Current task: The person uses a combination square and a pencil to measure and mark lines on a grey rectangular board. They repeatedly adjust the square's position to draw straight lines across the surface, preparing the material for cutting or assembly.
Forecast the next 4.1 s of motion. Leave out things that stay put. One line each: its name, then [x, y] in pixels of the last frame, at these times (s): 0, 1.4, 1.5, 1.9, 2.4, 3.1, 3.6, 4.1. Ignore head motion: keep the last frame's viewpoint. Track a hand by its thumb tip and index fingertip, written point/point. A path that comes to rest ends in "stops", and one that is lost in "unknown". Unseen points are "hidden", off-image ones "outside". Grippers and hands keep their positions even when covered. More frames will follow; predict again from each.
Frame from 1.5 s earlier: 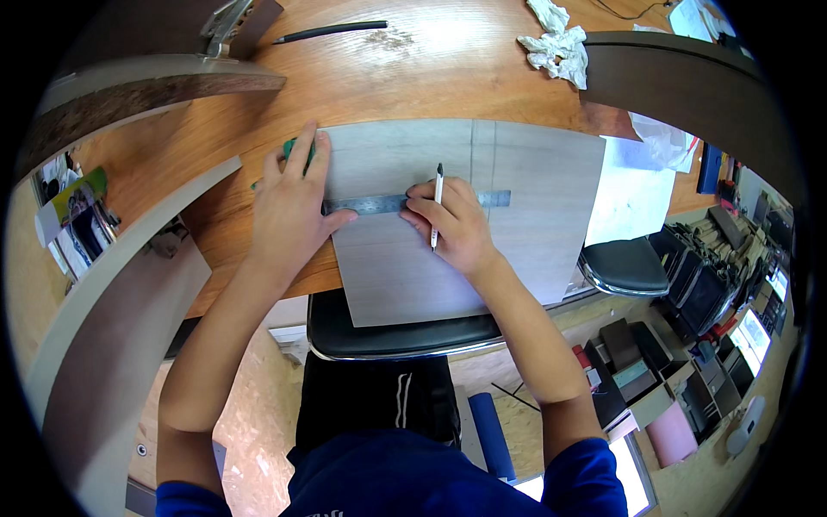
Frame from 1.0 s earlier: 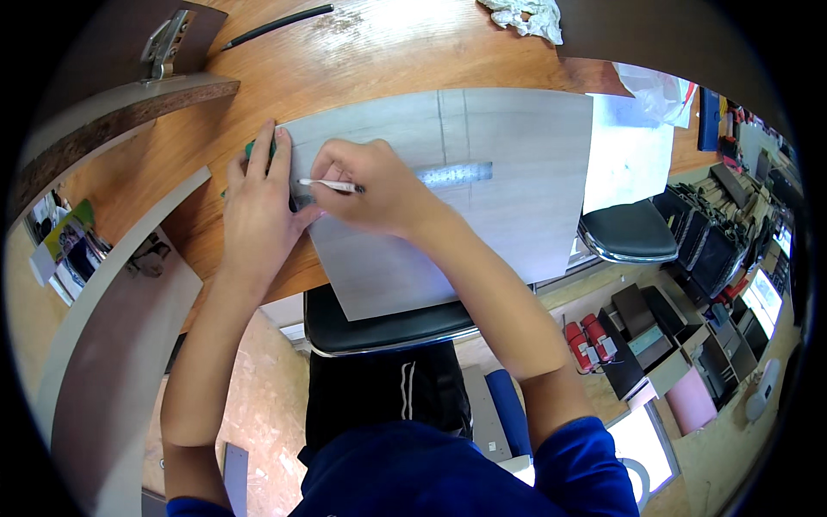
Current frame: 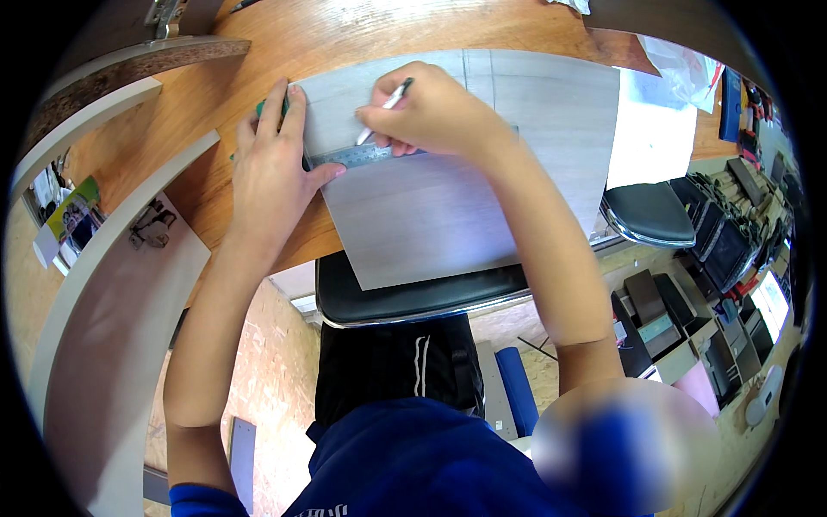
combination square with green head and steel blade: [351, 155] [362, 149] [363, 151] [367, 149] [369, 152] [364, 162] [367, 165] [366, 158]
white pencil with black ends: [385, 110] [414, 97] [457, 93] [472, 88] [553, 106] [547, 147] [550, 148] [553, 142]
left hand: [327, 167]/[296, 92] [324, 166]/[292, 90] [324, 167]/[291, 91] [322, 165]/[289, 88] [319, 171]/[288, 92] [326, 185]/[293, 104] [330, 187]/[293, 105] [326, 180]/[289, 91]
right hand: [366, 116]/[384, 130] [408, 104]/[421, 118] [446, 98]/[456, 114] [461, 98]/[472, 115] [502, 133]/[508, 114] [501, 157]/[505, 140] stops

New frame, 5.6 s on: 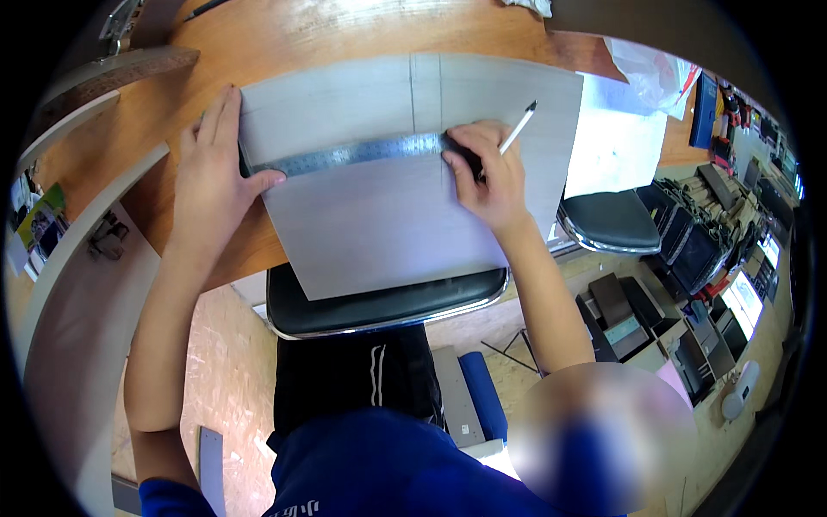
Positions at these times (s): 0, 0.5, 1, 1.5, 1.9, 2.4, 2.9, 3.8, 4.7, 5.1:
combination square with green head and steel blade: [308, 162] [313, 159] [318, 153] stops
white pencil with black ends: [510, 137] [526, 138] [472, 168] [476, 166] [481, 161] [482, 158] [492, 162] [496, 161] [492, 158] [488, 155]
left hand: [263, 177]/[234, 88] [264, 167]/[232, 85] [266, 165]/[236, 81] [269, 164]/[237, 81] [272, 159]/[238, 78] [352, 210]/[366, 172] [383, 218]/[389, 176] [221, 149]/[199, 126] [379, 229]/[388, 188] [398, 221]/[413, 181]
right hand: [452, 153]/[457, 137] [460, 151]/[473, 121] [433, 180]/[431, 167] [436, 178]/[432, 163] [439, 175]/[437, 164] [441, 174]/[439, 169] [451, 170]/[447, 165] [457, 166]/[450, 163] [453, 167]/[448, 162] [450, 168]/[446, 164]

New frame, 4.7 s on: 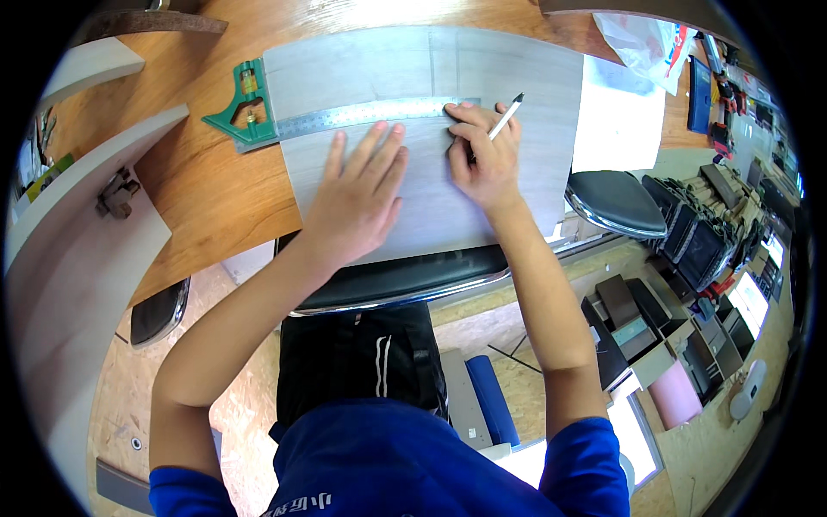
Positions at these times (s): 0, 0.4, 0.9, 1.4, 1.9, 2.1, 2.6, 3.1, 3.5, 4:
white pencil with black ends: [499, 127] [495, 124] [487, 127] [477, 126] [549, 133] [534, 101] [523, 86] [494, 146] [501, 136] [493, 95]
left hand: [390, 197]/[399, 154] [408, 192]/[424, 150] [407, 179]/[427, 141] [402, 180]/[418, 144] [396, 183]/[415, 147] [395, 183]/[415, 146] [403, 184]/[420, 146] stops
right hand: [462, 137]/[457, 130] [459, 139]/[455, 132] [455, 141]/[451, 135] [452, 145]/[448, 135] [514, 150]/[527, 114] [531, 104]/[516, 70] [494, 74]/[491, 62] [472, 145]/[471, 134] [478, 132]/[480, 105] [463, 89]/[460, 78]

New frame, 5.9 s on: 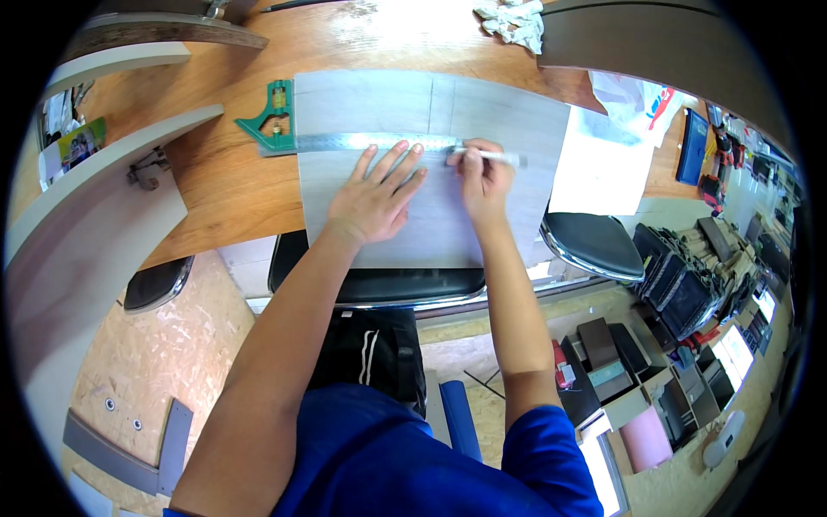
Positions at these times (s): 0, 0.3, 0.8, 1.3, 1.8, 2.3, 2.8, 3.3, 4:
combination square with green head and steel blade: [346, 141] [346, 141] [350, 143] [297, 235] [189, 399] [151, 424] stops
white pencil with black ends: [488, 155] [464, 185] [461, 185] [476, 227] [270, 313] [184, 364] [193, 355] [190, 349] [191, 347]
left hand: [401, 206]/[422, 173] [405, 206]/[425, 173] [266, 137]/[273, 148] [218, 238]/[221, 222] [203, 429]/[200, 424] [180, 458]/[173, 453] stops
right hand: [465, 148]/[460, 151] [450, 173]/[445, 157] [452, 173]/[447, 158] [450, 215]/[449, 191] [260, 316]/[258, 306] [185, 366]/[185, 356] [195, 355]/[195, 349] [191, 349]/[191, 344] [192, 347]/[193, 341]

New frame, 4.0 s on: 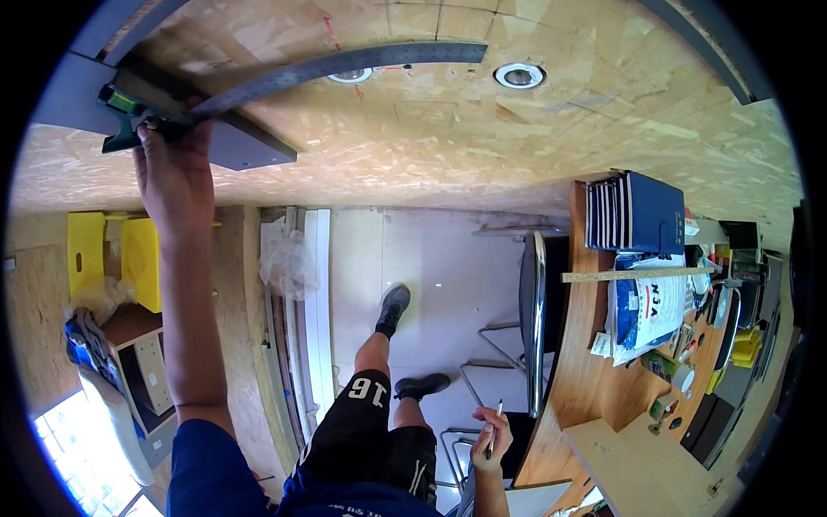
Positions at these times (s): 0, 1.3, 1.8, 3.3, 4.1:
combination square with green head and steel blade: [274, 80] [483, 482] [512, 490] [528, 471] [529, 472]
white pencil with black ends: [494, 430] outside outside [503, 511] [502, 510]
left hand: [142, 132]/[154, 105] [496, 473]/[497, 461] [545, 488]/[543, 482] [557, 461]/[552, 454] [562, 461]/[571, 444]
right hand: [487, 424]/[486, 415] outside outside [504, 504]/[514, 504] [505, 502]/[511, 504]

